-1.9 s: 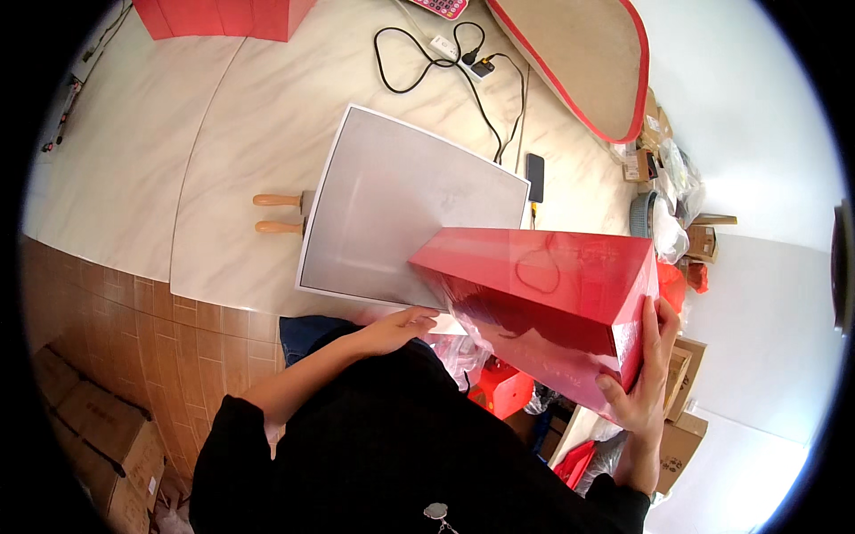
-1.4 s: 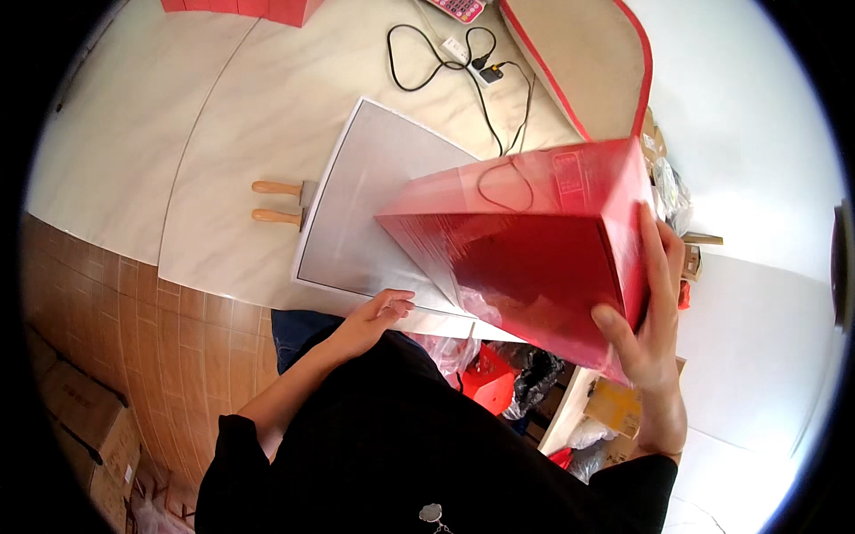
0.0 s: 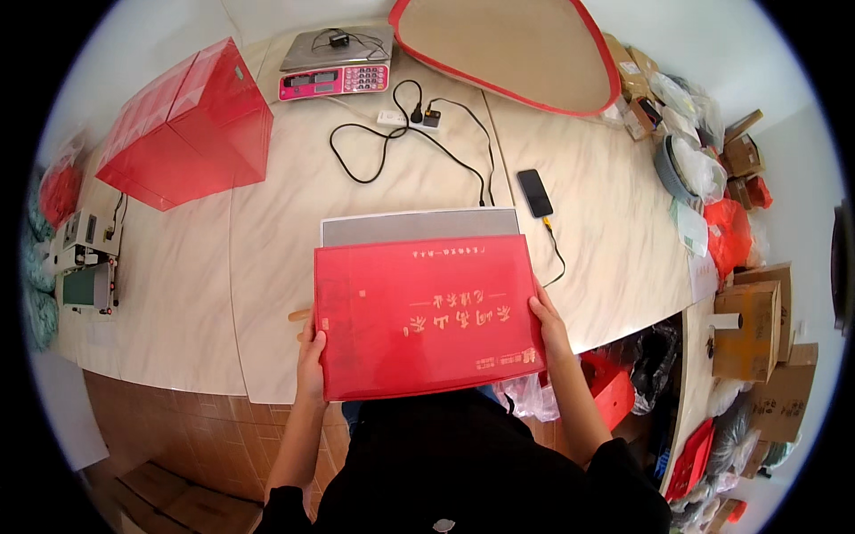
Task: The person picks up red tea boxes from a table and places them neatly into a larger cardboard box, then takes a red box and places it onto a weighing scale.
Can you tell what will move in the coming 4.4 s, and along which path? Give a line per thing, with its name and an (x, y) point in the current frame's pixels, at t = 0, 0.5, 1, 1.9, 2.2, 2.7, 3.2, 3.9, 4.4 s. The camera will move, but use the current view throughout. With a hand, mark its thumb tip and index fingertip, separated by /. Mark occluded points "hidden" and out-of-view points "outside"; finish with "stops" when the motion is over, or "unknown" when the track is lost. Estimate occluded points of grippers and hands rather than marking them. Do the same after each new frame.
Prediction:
red tea box in plastic film: (427, 318) (443, 295) (421, 266) (425, 244) (432, 247) (434, 296) (483, 291) (391, 298) (431, 263)
left hand: (322, 330)/(322, 305) (340, 303)/(339, 285) (318, 274)/(319, 263) (289, 257)/(301, 228) (272, 297)/(304, 267) (312, 317)/(324, 306) (381, 293)/(383, 282) (285, 300)/(288, 295) (362, 280)/(332, 247)
right hand: (532, 296)/(527, 276) (540, 281)/(533, 266) (520, 251)/(511, 244) (568, 237)/(535, 218) (594, 271)/(563, 248) (572, 289)/(549, 289) (600, 265)/(574, 268) (498, 264)/(489, 267) (545, 240)/(532, 233)

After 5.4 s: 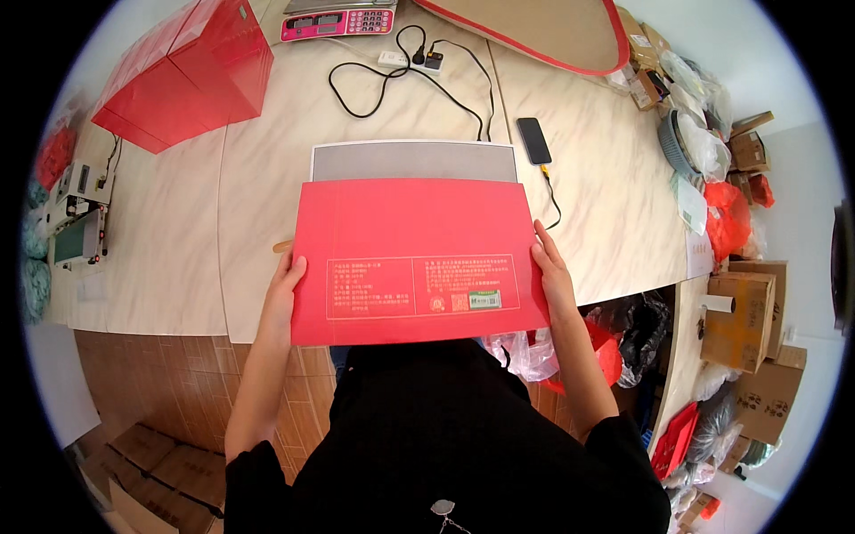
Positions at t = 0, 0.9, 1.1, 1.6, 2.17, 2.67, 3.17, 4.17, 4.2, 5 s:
red tea box in plastic film: (419, 262) (348, 241) (344, 222) (434, 250) (452, 259) (312, 260) (128, 311) (100, 293) (100, 288) (97, 298)
red tea box in plastic film: (119, 129) (119, 129) (119, 129) (119, 129) (119, 129) (119, 129) (119, 129) (163, 86) (167, 80) (90, 171)
left hand: (302, 255)/(310, 239) (247, 255)/(272, 250) (243, 254)/(263, 243) (388, 397)/(405, 428) (409, 420)/(443, 471) (282, 434)/(288, 477) (101, 358)/(63, 324) (74, 298)/(51, 283) (74, 300)/(51, 285) (66, 295)/(52, 284)
right hand: (536, 243)/(532, 224) (459, 212)/(455, 198) (452, 183)/(441, 176) unknown

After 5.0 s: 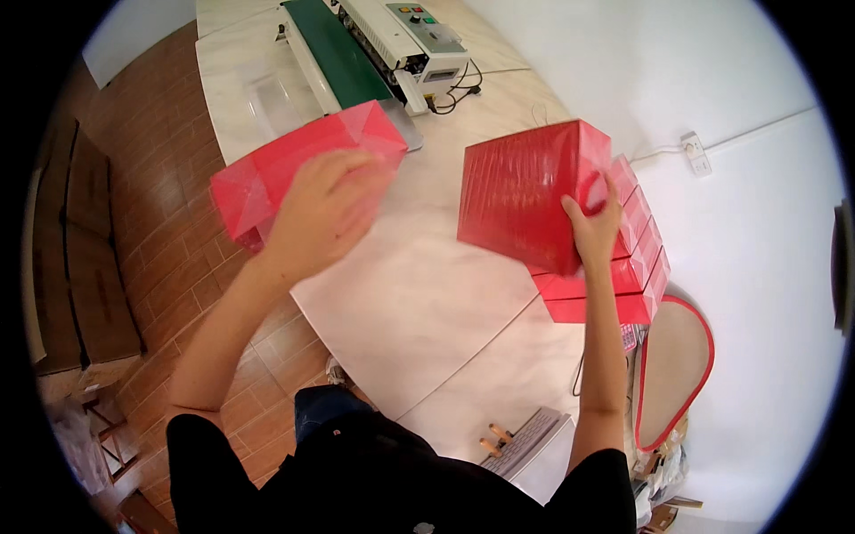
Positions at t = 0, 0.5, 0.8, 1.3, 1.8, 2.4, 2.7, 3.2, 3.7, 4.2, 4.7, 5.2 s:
red tea box in plastic film: (532, 195) (548, 466) (574, 500) (589, 504) (586, 501) (587, 501) (588, 501) (582, 498) (595, 504) (573, 479) (591, 500) (559, 458)
left hand: (371, 215)/(384, 160) (461, 380)/(485, 387) (546, 448)/(549, 428) (578, 500)/(588, 453) (568, 499)/(575, 454) (575, 492)/(581, 455) (578, 495)/(584, 456) (558, 480)/(560, 445) (586, 506)/(590, 458) (563, 479)/(558, 427) (586, 498)/(590, 454) (499, 414)/(498, 410)
right hand: (566, 200)/(606, 170) (606, 513)/(636, 473) outside outside/(612, 516) outside/(608, 515) outside/(608, 515) outside/(607, 515) (601, 533)/(608, 516) (607, 533)/(613, 518) (604, 515)/(605, 493) (601, 532)/(604, 516) (604, 514)/(607, 493)

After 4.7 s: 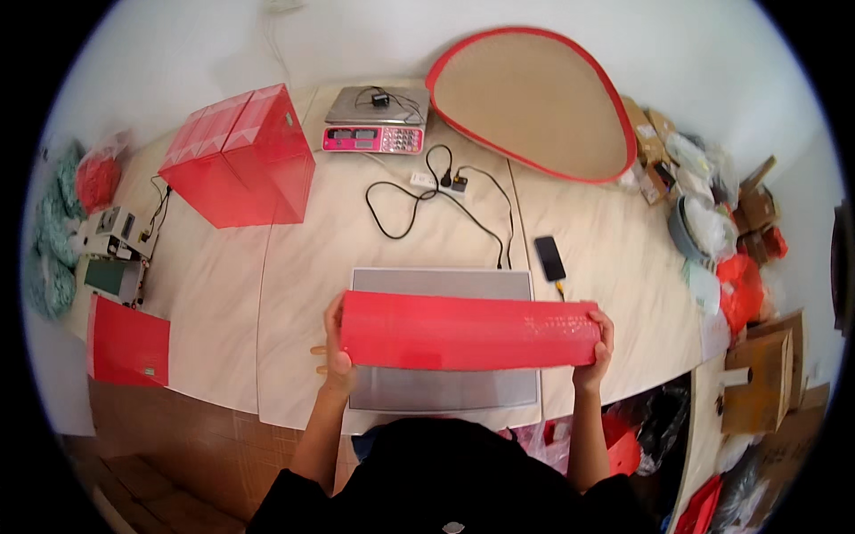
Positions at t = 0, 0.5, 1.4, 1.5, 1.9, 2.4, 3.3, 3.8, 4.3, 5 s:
red tea box in plastic film: (468, 331) (394, 318) (392, 281) (417, 280) (463, 276) (468, 285) (468, 292) stops
left hand: (340, 356)/(342, 291) (302, 340)/(318, 334) (246, 308)/(261, 254) (267, 309)/(280, 247) (337, 299)/(334, 233) (339, 298)/(343, 233) (334, 300)/(340, 225) stops
right hand: (602, 345)/(589, 313) (525, 329)/(511, 291) (475, 359)/(508, 280) (489, 355)/(513, 286) (506, 344)/(521, 300) (524, 347)/(544, 282) (600, 292)/(586, 239) stops

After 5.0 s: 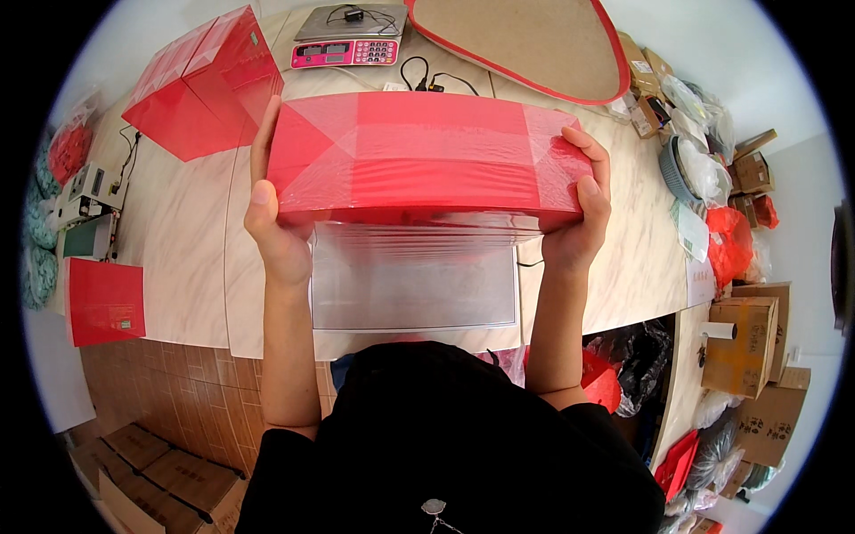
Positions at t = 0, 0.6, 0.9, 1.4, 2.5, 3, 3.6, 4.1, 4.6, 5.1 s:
red tea box in plastic film: (426, 163) (404, 161) (360, 161) (438, 148) (456, 159) (433, 167) (435, 225) (424, 226) (454, 220) (367, 227)
left hand: (258, 174)/(279, 107) (226, 185)/(258, 111) (176, 205)/(203, 142) (240, 175)/(279, 93) (358, 226)/(345, 199) (404, 254)/(372, 113) (484, 265)/(499, 169) (268, 222)/(248, 169) (325, 242)/(316, 189) (237, 265)/(232, 215)
right hand: (591, 176)/(569, 128) (564, 173)/(544, 126) (503, 161)/(483, 121) (589, 176)/(566, 133) (615, 188)/(595, 143) (600, 216)/(580, 181) (585, 291)/(577, 272) (583, 233)/(571, 192) (631, 231)/(610, 200) (542, 221)/(528, 190)

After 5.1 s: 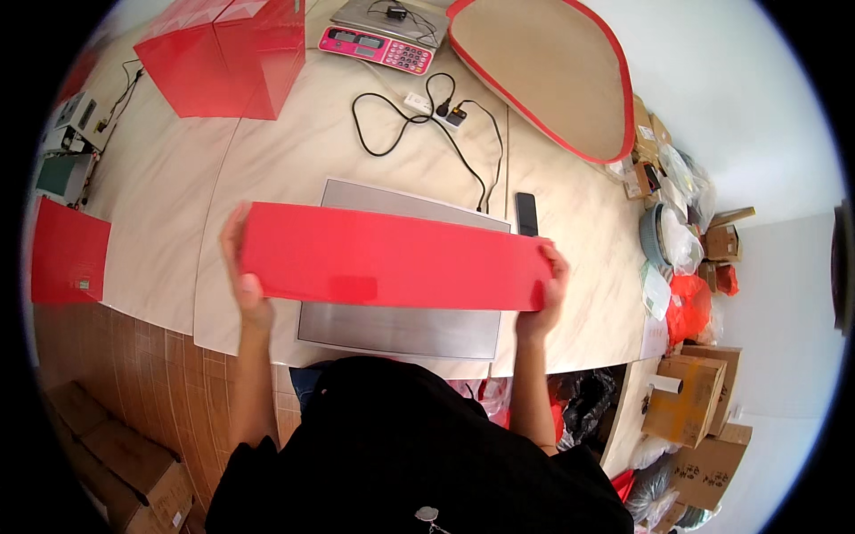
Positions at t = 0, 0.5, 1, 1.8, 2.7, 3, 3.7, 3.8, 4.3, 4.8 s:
red tea box in plastic film: (397, 259) (370, 255) (442, 261) (322, 199) (488, 227) (490, 228) (516, 243) (519, 245) (503, 235) (519, 244)
left hand: (244, 272)/(237, 204) (194, 257)/(201, 196) (288, 227)/(305, 213) (142, 229)/(166, 213) (416, 233)/(381, 129) (418, 229)/(383, 130) (407, 232)/(381, 138) (401, 231)/(379, 137) unknown
right hand: (556, 282)/(543, 247) (527, 291)/(519, 247) (583, 307)/(577, 272) (459, 296)/(480, 245) (490, 308)/(490, 295) (492, 310)/(493, 297) (610, 288)/(592, 254) (612, 289)/(594, 257) (619, 291)/(594, 260) (620, 293)/(594, 262)

